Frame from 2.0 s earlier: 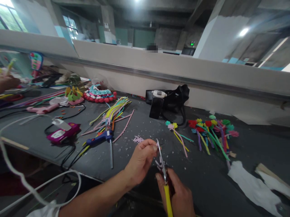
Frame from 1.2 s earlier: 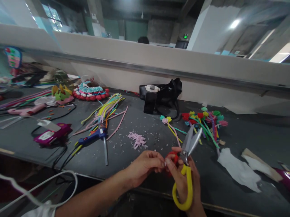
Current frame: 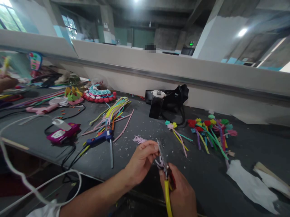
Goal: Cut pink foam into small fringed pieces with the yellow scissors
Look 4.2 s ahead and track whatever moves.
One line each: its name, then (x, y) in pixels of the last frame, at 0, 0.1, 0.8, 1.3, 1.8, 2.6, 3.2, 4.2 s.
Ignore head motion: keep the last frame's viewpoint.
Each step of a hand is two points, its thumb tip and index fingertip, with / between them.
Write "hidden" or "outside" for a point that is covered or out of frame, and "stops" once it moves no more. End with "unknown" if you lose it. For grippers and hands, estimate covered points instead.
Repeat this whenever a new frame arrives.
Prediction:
yellow-handled scissors: (166, 177) (166, 177) (166, 179) (185, 174) (191, 173) (177, 175) (164, 177) (164, 178)
small pink fuzzy piece: (158, 146) (158, 146) (159, 146) (167, 158) (170, 169) (163, 152) (156, 146) (156, 146)
left hand: (160, 148)/(159, 149) (160, 148)/(159, 148) (160, 148)/(159, 148) (165, 161)/(165, 163) (169, 170)/(169, 173) (162, 157)/(162, 156) (157, 148)/(155, 148) (157, 148)/(155, 149)
right hand: (162, 174)/(166, 164) (162, 174)/(166, 164) (163, 175)/(165, 166) (170, 168)/(175, 161) (175, 166)/(179, 159) (169, 169)/(172, 162) (163, 174)/(166, 164) (164, 176)/(166, 165)

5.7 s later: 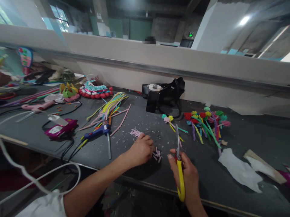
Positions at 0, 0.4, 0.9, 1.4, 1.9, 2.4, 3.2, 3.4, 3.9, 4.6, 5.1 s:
yellow-handled scissors: (179, 161) (179, 161) (181, 159) (167, 163) (162, 165) (163, 166) (170, 163) (175, 161) (179, 161) (166, 165) (160, 167)
small pink fuzzy piece: hidden (155, 151) (164, 157) (152, 135) (151, 136) (152, 136) (155, 141) (158, 143) (163, 159) (152, 136) (152, 136)
left hand: (152, 153)/(152, 153) (153, 151)/(154, 151) (162, 159)/(162, 160) (154, 140)/(154, 139) (153, 139)/(153, 139) (153, 140)/(153, 140) (156, 144)/(155, 145) (159, 147)/(158, 148) (162, 162)/(163, 165) (153, 140)/(152, 141) (152, 140)/(151, 141)
right hand: (171, 156)/(171, 153) (170, 156)/(171, 152) (169, 154)/(172, 147) (162, 157)/(166, 150) (160, 161)/(162, 154) (161, 163)/(162, 154) (161, 158)/(163, 154) (164, 156)/(167, 150) (168, 156)/(171, 149) (159, 160)/(162, 154) (155, 164)/(159, 155)

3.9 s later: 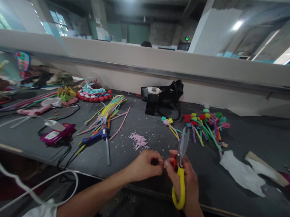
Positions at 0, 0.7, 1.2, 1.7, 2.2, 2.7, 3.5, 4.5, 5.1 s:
yellow-handled scissors: (181, 166) (168, 170) (161, 173) (161, 173) (173, 168) (185, 167) (177, 170) (161, 174) (174, 169)
small pink fuzzy piece: (164, 165) (153, 140) (152, 140) (152, 140) (155, 144) (165, 166) (158, 149) (151, 141) (156, 147)
left hand: (163, 167)/(164, 171) (153, 145)/(152, 145) (153, 145)/(151, 145) (152, 144)/(151, 145) (156, 149)/(155, 150) (163, 170)/(164, 169) (159, 153)/(158, 154) (152, 145)/(151, 145) (156, 149)/(155, 151)
right hand: (169, 161)/(172, 153) (160, 165)/(163, 159) (156, 170)/(159, 159) (156, 170)/(159, 161) (163, 162)/(164, 158) (169, 161)/(173, 154) (167, 163)/(170, 156) (158, 170)/(160, 160) (163, 163)/(165, 158)

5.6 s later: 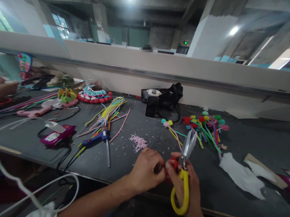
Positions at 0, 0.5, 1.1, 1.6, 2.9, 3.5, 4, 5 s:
yellow-handled scissors: (184, 169) (175, 168) (159, 173) (159, 173) (164, 173) (160, 174) (161, 174) (183, 165)
small pink fuzzy piece: (165, 169) (159, 148) (150, 140) (150, 140) (152, 142) (150, 141) (150, 141) (165, 163)
left hand: (162, 167)/(162, 169) (158, 152)/(157, 153) (151, 144)/(149, 146) (151, 144)/(150, 145) (152, 147)/(151, 148) (150, 144)/(149, 146) (151, 145)/(150, 147) (163, 163)/(164, 166)
right hand: (168, 163)/(172, 156) (165, 162)/(167, 156) (156, 169)/(159, 159) (157, 170)/(158, 160) (157, 168)/(159, 162) (156, 170)/(159, 161) (156, 169)/(157, 162) (168, 160)/(173, 152)

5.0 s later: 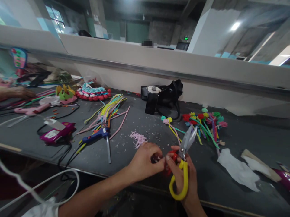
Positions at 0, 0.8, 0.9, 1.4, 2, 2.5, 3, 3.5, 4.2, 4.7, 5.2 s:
yellow-handled scissors: (183, 160) (169, 167) (161, 170) (158, 170) (159, 170) (182, 163) (182, 165) (180, 164) (178, 160) (178, 161) (162, 169)
small pink fuzzy piece: (165, 159) (155, 143) (153, 140) (150, 139) (150, 138) (147, 141) hidden hidden hidden hidden hidden
small pink fuzzy piece: hidden hidden hidden hidden hidden hidden hidden hidden (163, 155) (163, 158) (151, 137)
left hand: (163, 159)/(164, 161) (155, 148)/(155, 149) (153, 144)/(152, 145) (151, 140)/(149, 142) (151, 142)/(150, 143) (146, 142)/(146, 143) (142, 137)/(144, 137) (157, 152)/(156, 153) (167, 156)/(163, 155) (164, 160)/(162, 160) (153, 140)/(152, 143)
right hand: (167, 155)/(173, 148) (160, 161)/(163, 156) (155, 165)/(158, 158) (155, 166)/(158, 157) (157, 166)/(158, 159) (173, 158)/(174, 153) (173, 161)/(175, 154) (172, 161)/(173, 153) (168, 156)/(171, 148) (168, 155)/(170, 148) (155, 165)/(158, 158)

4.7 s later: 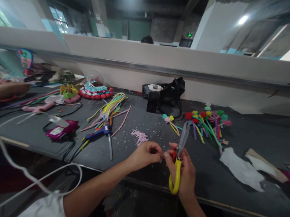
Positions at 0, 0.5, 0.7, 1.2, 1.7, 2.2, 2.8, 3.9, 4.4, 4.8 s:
yellow-handled scissors: (178, 159) (162, 166) (159, 167) (158, 167) (161, 166) (179, 160) (183, 159) (159, 166) stops
small pink fuzzy piece: (163, 155) (152, 134) (151, 134) (151, 134) (151, 135) (162, 151) (164, 157) (150, 134) stops
left hand: (164, 158)/(162, 157) (153, 138)/(152, 140) (153, 136)/(152, 141) (153, 137)/(152, 140) (152, 137)/(151, 141) (160, 153)/(160, 154) (163, 159)/(163, 161) (151, 137)/(150, 140) stops
right hand: (169, 153)/(171, 146) (155, 162)/(159, 155) (154, 163)/(158, 154) (155, 163)/(158, 155) (157, 162)/(158, 157) (165, 154)/(170, 148) (168, 153)/(172, 147) (157, 162)/(160, 153) stops

